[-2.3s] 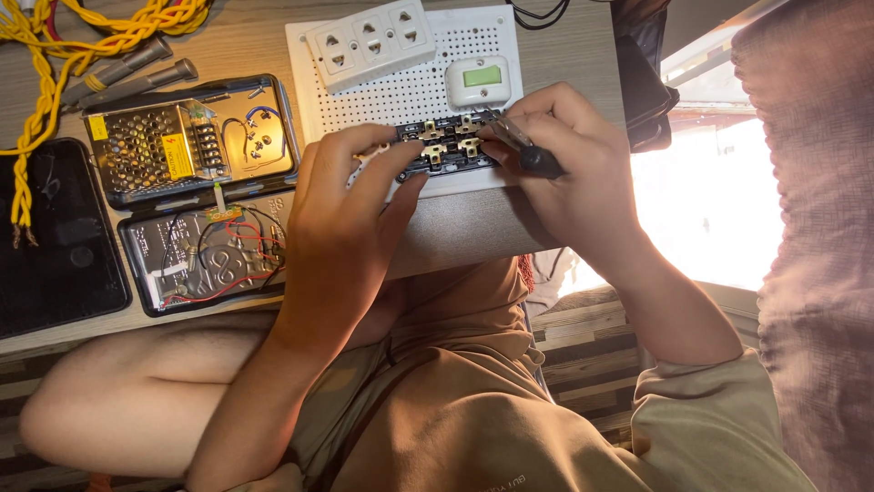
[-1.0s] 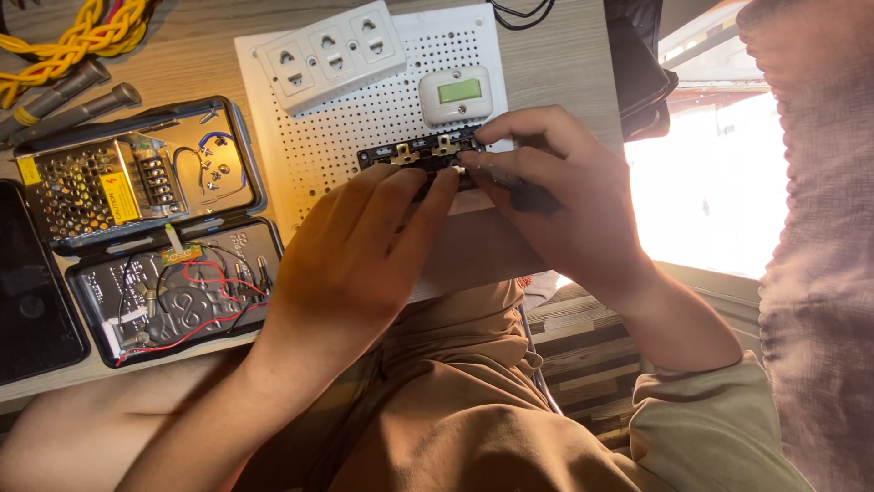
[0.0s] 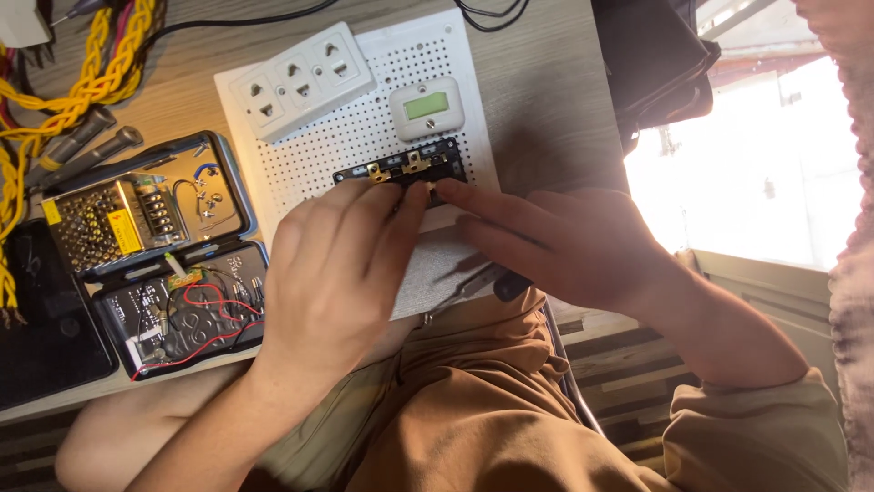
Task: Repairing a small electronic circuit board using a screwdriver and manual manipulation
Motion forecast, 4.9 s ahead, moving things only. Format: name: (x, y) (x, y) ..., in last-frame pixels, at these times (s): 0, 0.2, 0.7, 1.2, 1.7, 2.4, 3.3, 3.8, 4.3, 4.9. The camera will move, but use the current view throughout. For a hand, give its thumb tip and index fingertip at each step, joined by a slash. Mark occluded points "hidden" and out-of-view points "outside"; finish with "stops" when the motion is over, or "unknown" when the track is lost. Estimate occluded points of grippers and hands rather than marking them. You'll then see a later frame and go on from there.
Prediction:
metal tweezers with striped end: (475, 283) (473, 292) (458, 282) (449, 286) (470, 274) (530, 157) (445, 226) (439, 238) (459, 235) (689, 331)
black-handled screwdriver: (513, 284) (508, 290) (493, 283) (478, 289) (491, 277) (554, 188) (482, 246) (469, 250) (490, 250) (692, 354)
brass contact strip: (421, 187) (404, 193) (389, 202) (395, 194) (392, 191) (382, 208) (398, 217) (398, 221) (385, 221) (401, 207)
left hand: (408, 228)/(416, 185) (430, 292)/(391, 189) (376, 228)/(382, 204) (375, 229)/(374, 199) (363, 224)/(373, 191) (325, 254)/(350, 199) (346, 229)/(381, 189) (326, 234)/(360, 236) (352, 237)/(365, 198) (356, 216)/(372, 198)
right hand: (486, 235)/(455, 185) (482, 240)/(449, 201) (484, 236)/(441, 180) (466, 233)/(410, 187) (475, 221)/(427, 176) (506, 142)/(487, 134) (455, 193)/(428, 186) (456, 191)/(450, 187) (464, 192)/(439, 192) (654, 244)/(607, 173)

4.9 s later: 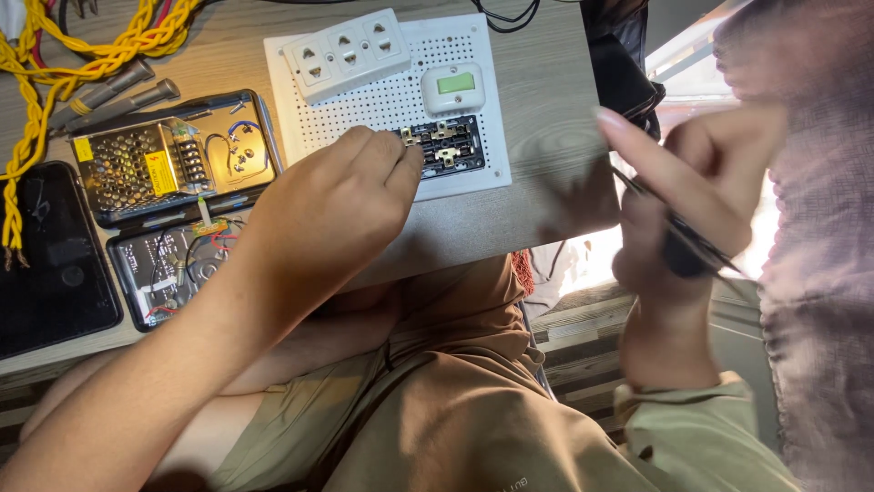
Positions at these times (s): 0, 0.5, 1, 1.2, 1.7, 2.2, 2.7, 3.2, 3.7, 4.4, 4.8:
metal tweezers with striped end: (683, 232) (552, 285) (480, 271) (487, 267) (480, 253) (479, 254) (473, 255) (483, 245) (481, 248) (490, 249) (501, 245)
black-handled screwdriver: (686, 250) (563, 304) (475, 288) (486, 280) (484, 270) (484, 280) (481, 274) (494, 265) (486, 272) (501, 282) (507, 276)
left hand: (390, 168)/(406, 152) (377, 167)/(412, 145) (371, 144)/(388, 176) (386, 157)/(393, 176) (382, 158)/(382, 183) (386, 160)/(388, 182) (389, 161)/(381, 188) (394, 164)/(387, 180) (397, 169)/(389, 167) (389, 157)/(412, 163) (417, 172)/(409, 155)
right hand: (657, 162)/(618, 115) (500, 261)/(488, 243) (463, 243)/(439, 217) (475, 248)/(444, 212) (471, 242)/(437, 205) (454, 243)/(436, 200) (439, 246)/(424, 206) (468, 235)/(427, 201) (454, 236)/(426, 197) (479, 237)/(439, 213) (491, 237)/(453, 200)

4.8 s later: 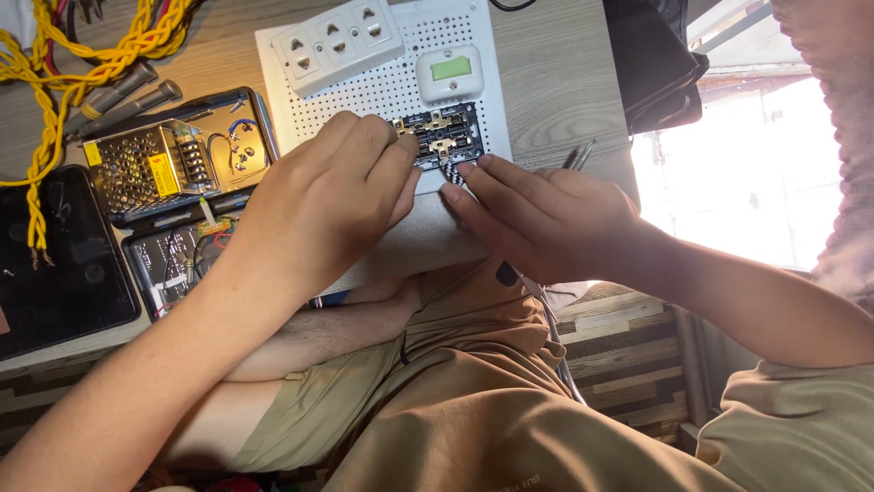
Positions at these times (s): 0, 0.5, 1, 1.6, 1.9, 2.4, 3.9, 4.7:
metal tweezers with striped end: (501, 239) (491, 243) (492, 238) (477, 243) (472, 244) (447, 255) stops
black-handled screwdriver: (508, 272) (495, 280) (492, 277) (491, 277) (477, 272) (451, 285) stops
left hand: (411, 163)/(401, 146) (406, 166)/(389, 173) (389, 144)/(395, 175) (383, 174)/(404, 135) (391, 159)/(407, 136) (395, 168)/(384, 159) (390, 166)/(396, 138) (394, 178)/(405, 137)
right hand: (491, 231)/(450, 192) (486, 234)/(448, 186) (477, 230)/(444, 185) (452, 228)/(427, 197) (436, 218)/(417, 189) (434, 241)/(405, 195) (415, 223)/(399, 194) (433, 224)/(402, 194)

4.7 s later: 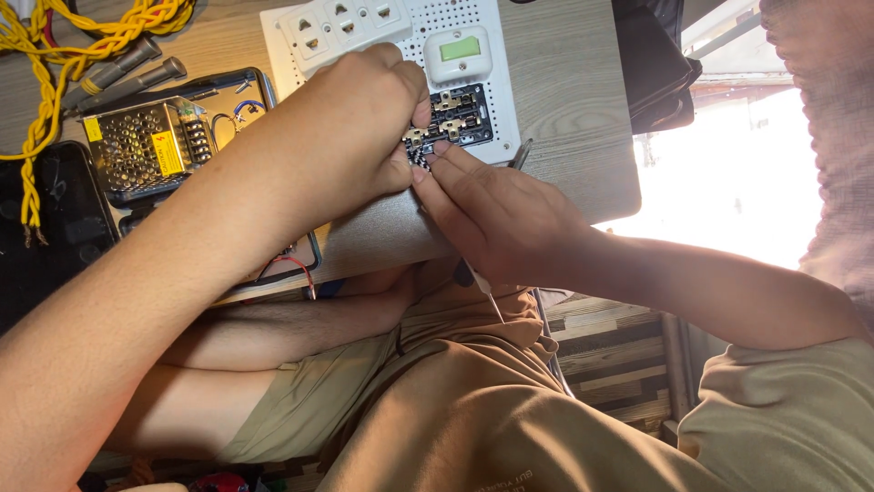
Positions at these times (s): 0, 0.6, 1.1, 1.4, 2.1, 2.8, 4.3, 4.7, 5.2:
metal tweezers with striped end: (460, 246) (504, 240) (504, 232) (500, 227) (510, 227) (502, 225) (665, 176) (582, 145) (357, 62)
black-handled screwdriver: (464, 272) (508, 275) (504, 257) (493, 260) (505, 244) (500, 245) (675, 204) (614, 173) (398, 64)
brass contact strip: (433, 131) (435, 131) (448, 129) (447, 131) (433, 122) (426, 123) (311, 128) (332, 157) (294, 159)
left hand: (403, 165)/(416, 124) (408, 170)/(432, 115) (423, 148)/(424, 136) (421, 142)/(434, 131) (418, 145)/(448, 110) (417, 137)/(447, 115) (296, 151)/(299, 104) (338, 179)/(309, 149) (50, 419)/(65, 396)
right hand: (447, 209)/(416, 178) (497, 222)/(460, 184) (485, 197)/(457, 163) (475, 202)/(451, 165) (476, 174)/(464, 148) (483, 178)/(451, 152) (627, 157)/(608, 161) (546, 138)/(538, 157) (342, 94)/(312, 87)

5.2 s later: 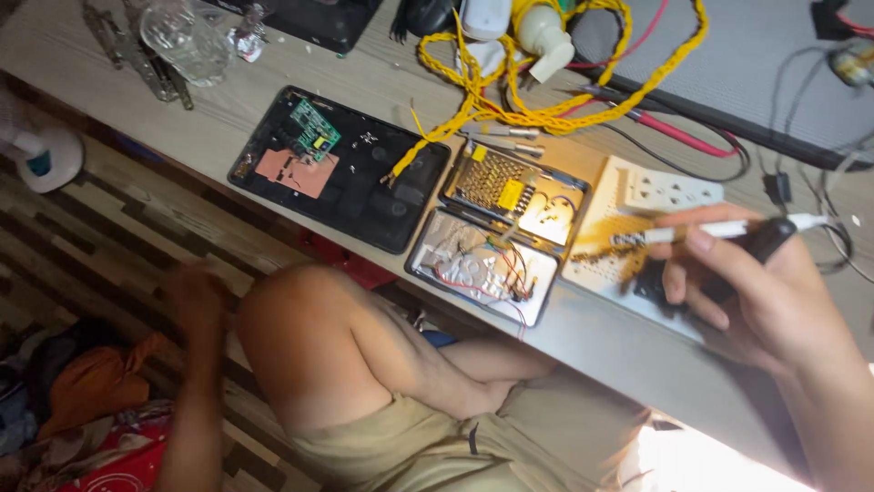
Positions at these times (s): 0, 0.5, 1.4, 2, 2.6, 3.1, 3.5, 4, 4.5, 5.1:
metal tweezers with striped end: (717, 230) (706, 324) (781, 177) (759, 208) (732, 239) (679, 236) (667, 236) (675, 233) (702, 228) (731, 235)
black-handled screwdriver: (751, 249) (777, 231) (829, 195) (792, 240) (758, 260) (735, 257) (732, 252) (736, 253) (767, 250) (768, 259)
left hand: (194, 271)/(213, 264) (192, 345)/(207, 340) (157, 323)/(170, 337) (518, 227)/(527, 166) (601, 229)/(607, 216) (593, 219)/(597, 226) (574, 228)/(595, 238) (585, 244)/(588, 226) (546, 195)/(540, 190) (651, 228)/(657, 219)
right hand: (690, 239)/(658, 220) (693, 326)/(663, 325) (764, 170)/(751, 165) (732, 208)/(720, 197) (691, 240)/(673, 230) (670, 231)/(637, 226) (666, 227)/(627, 225) (667, 228)/(631, 223) (703, 219)/(668, 220) (690, 222)/(664, 222)

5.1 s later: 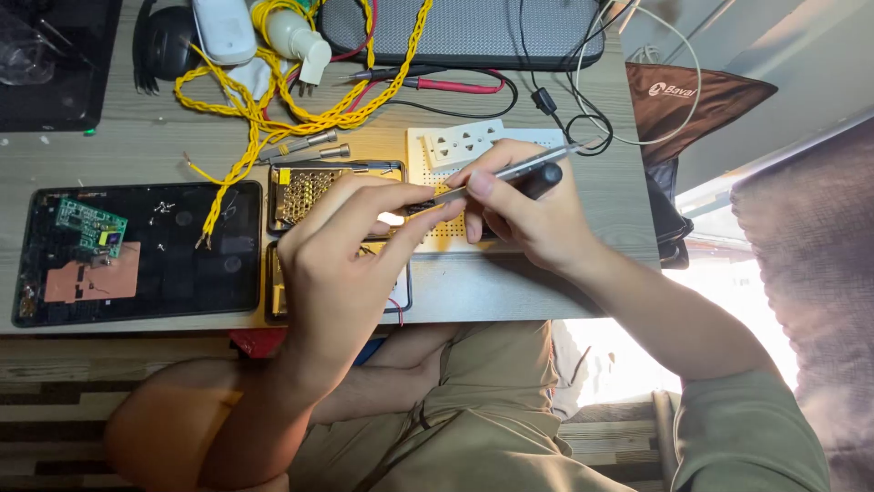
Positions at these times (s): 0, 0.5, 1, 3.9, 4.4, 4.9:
metal tweezers with striped end: (503, 175) (712, 73) (535, 110) (449, 118) stops
black-handled screwdriver: (537, 182) (691, 98) (595, 81) hidden hidden outside
brass contact strip: (434, 220) (434, 220) (442, 225) hidden hidden (438, 307)
left hand: (431, 203)/(428, 194) (434, 244)/(421, 216) (425, 239)/(424, 237) (457, 381)/(430, 375) (444, 370)/(437, 371) (405, 337)/(434, 318)
right hand: (470, 177)/(457, 183) (645, 46)/(645, 71) (545, 68)/(553, 99) unknown

